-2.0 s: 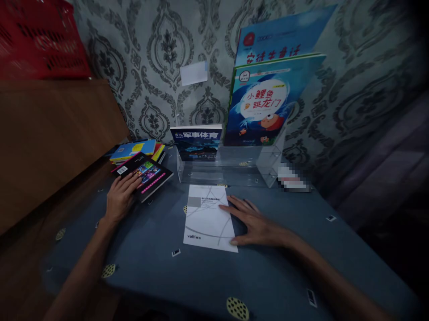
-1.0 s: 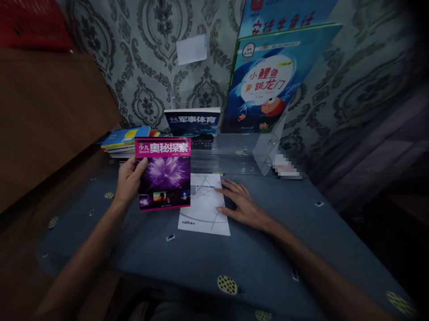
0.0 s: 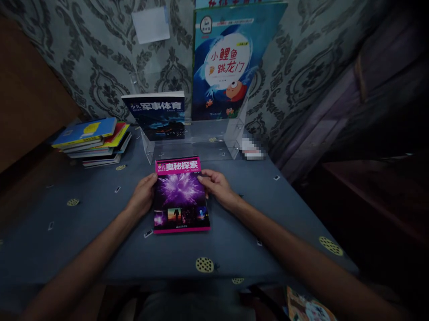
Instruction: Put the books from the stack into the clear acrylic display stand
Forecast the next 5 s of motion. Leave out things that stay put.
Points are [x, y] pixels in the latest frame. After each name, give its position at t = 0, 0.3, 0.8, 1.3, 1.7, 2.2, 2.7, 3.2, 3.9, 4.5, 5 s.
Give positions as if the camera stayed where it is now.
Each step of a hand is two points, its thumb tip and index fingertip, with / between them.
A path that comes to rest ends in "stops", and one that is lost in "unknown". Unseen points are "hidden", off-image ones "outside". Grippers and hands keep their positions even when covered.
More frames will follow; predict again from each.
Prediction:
pink and purple book: [180, 193] [181, 195] [182, 200] [182, 200] [182, 200] [182, 200] [182, 200] [182, 200] [182, 200] [182, 198] [179, 213]
white booklet: [187, 163] [187, 163] [187, 163] [187, 163] [187, 163] [187, 163] [187, 163] [187, 163] [187, 163] [180, 167] [179, 172]
dark blue book: [160, 117] [160, 117] [160, 117] [161, 115] [198, 110] [223, 107] [224, 107] [225, 105] [230, 112] stops
left hand: [162, 173]/[164, 175] [164, 181]/[161, 176] [138, 141]/[132, 131] [140, 115]/[141, 121] [176, 108]/[176, 116] [202, 105]/[201, 111] [202, 107]/[199, 111] [202, 108]/[197, 111] [198, 119]/[195, 117] [164, 166]/[163, 168] [167, 169]/[162, 168]
right hand: [195, 177]/[195, 177] [195, 182]/[196, 171] [196, 165]/[194, 161] [183, 106]/[183, 108] [220, 96]/[219, 96] [245, 90]/[244, 91] [248, 93]/[247, 87] [251, 98]/[252, 92] [242, 117]/[244, 112] [179, 188]/[182, 172] [179, 202]/[180, 182]

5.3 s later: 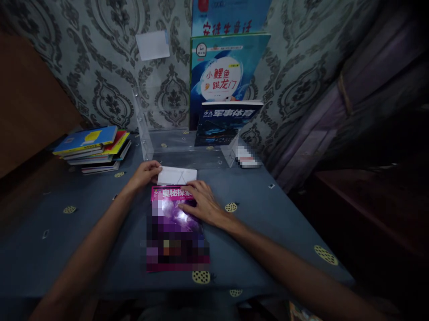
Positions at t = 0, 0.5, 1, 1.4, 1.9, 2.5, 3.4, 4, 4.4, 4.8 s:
white booklet: [177, 177] [177, 165] [216, 210] [201, 203] [198, 192] [213, 200] [233, 158] [224, 157] [231, 129] [236, 100]
left hand: [163, 167]/[159, 170] [147, 145]/[147, 149] [168, 198]/[171, 184] [173, 180]/[173, 180] [184, 185]/[183, 180] [182, 185]/[192, 183] [209, 163]/[202, 163] [206, 163]/[201, 166] [206, 142]/[203, 143] [204, 121]/[201, 122]
right hand: [178, 206]/[178, 189] [187, 188]/[185, 181] [201, 188]/[197, 175] [205, 173]/[202, 165] [205, 172]/[201, 172] [203, 166]/[199, 177] [237, 150]/[233, 149] [229, 159]/[226, 158] [235, 138]/[235, 141] [242, 113]/[244, 118]

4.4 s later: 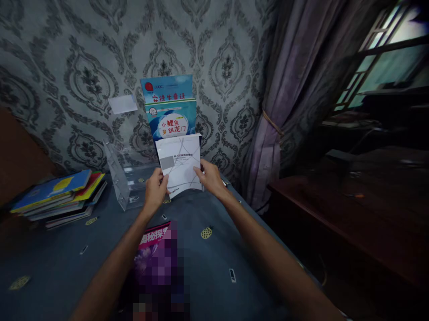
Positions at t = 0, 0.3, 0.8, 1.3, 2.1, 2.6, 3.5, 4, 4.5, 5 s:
white booklet: [180, 165] [175, 146] [181, 142] [182, 146] [181, 154] [181, 153] [181, 154] [182, 157] [183, 158] [185, 159]
left hand: [169, 175]/[168, 176] [164, 159]/[162, 160] [167, 154]/[165, 154] [166, 157]/[166, 161] [165, 162]/[164, 158] [164, 162]/[165, 160] [164, 165]/[165, 161] [163, 168]/[165, 163] [163, 170]/[166, 164] [140, 216]/[145, 214]
right hand: [194, 168]/[195, 170] [192, 150]/[195, 153] unknown

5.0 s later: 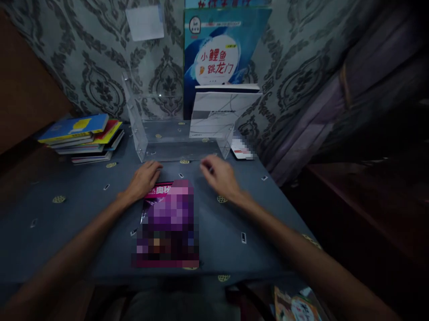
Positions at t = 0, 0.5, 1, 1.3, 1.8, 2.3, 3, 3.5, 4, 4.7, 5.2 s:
pink and purple book: [168, 220] [169, 219] [170, 214] [168, 201] [166, 200] [166, 199] [165, 199] [166, 198] [166, 199] [164, 198] [164, 196]
left hand: [160, 169]/[164, 168] [158, 210]/[156, 193] [165, 259]/[179, 226] [162, 222]/[171, 202] [154, 182]/[158, 179] [163, 184]/[167, 183] [172, 188]/[177, 186] [154, 183]/[158, 176] [153, 183]/[156, 173] [153, 179]/[156, 172] [151, 177]/[155, 171]
right hand: [203, 164]/[200, 163] [180, 195]/[176, 187] [180, 186]/[175, 181] [176, 178]/[172, 175] [166, 190]/[165, 179] [179, 190]/[177, 175] [179, 236]/[172, 182] [176, 205]/[178, 175] [180, 215]/[175, 179] [180, 215]/[175, 178] [179, 210]/[175, 175]

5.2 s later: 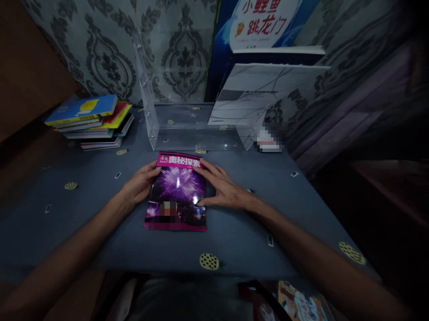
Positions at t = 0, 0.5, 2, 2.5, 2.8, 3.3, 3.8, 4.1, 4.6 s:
pink and purple book: [178, 189] [169, 189] [170, 187] [171, 187] [172, 191] [174, 190] [169, 194] [170, 171] [184, 169]
left hand: [166, 169]/[169, 162] [172, 161]/[173, 156] [191, 200]/[186, 180] [192, 199]/[188, 181] [187, 189]/[183, 179] [168, 174]/[170, 169] [168, 173]/[165, 171] [156, 156]/[151, 151] [164, 160]/[159, 155]
right hand: [196, 206]/[191, 167] [198, 185]/[192, 171] [203, 178]/[196, 170] [208, 171]/[198, 169] [205, 176]/[197, 171] [171, 240]/[161, 233] [173, 240]/[164, 234] [198, 177]/[202, 157] [205, 171]/[201, 176]

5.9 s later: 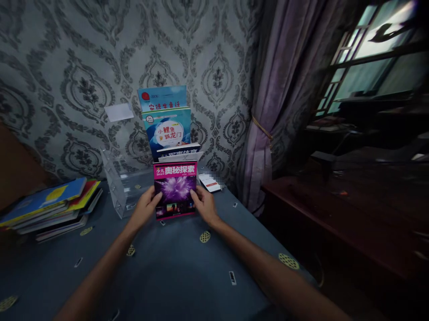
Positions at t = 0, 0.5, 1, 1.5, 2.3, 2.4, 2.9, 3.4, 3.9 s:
pink and purple book: [176, 190] [179, 166] [173, 146] [177, 157] [177, 161] stops
left hand: [164, 192]/[167, 188] [168, 167]/[168, 166] [161, 153]/[162, 149] [164, 162]/[164, 164] [163, 167]/[161, 170] [163, 167]/[161, 169] [162, 167]/[161, 168] [162, 169]/[160, 165] [162, 172]/[161, 164]
right hand: [190, 190]/[189, 194] [194, 163]/[193, 168] [188, 147]/[186, 150] [191, 157]/[190, 154] [193, 159]/[190, 153] [193, 160]/[190, 154] [193, 159]/[190, 153] [192, 161]/[189, 150] [192, 166]/[192, 149]

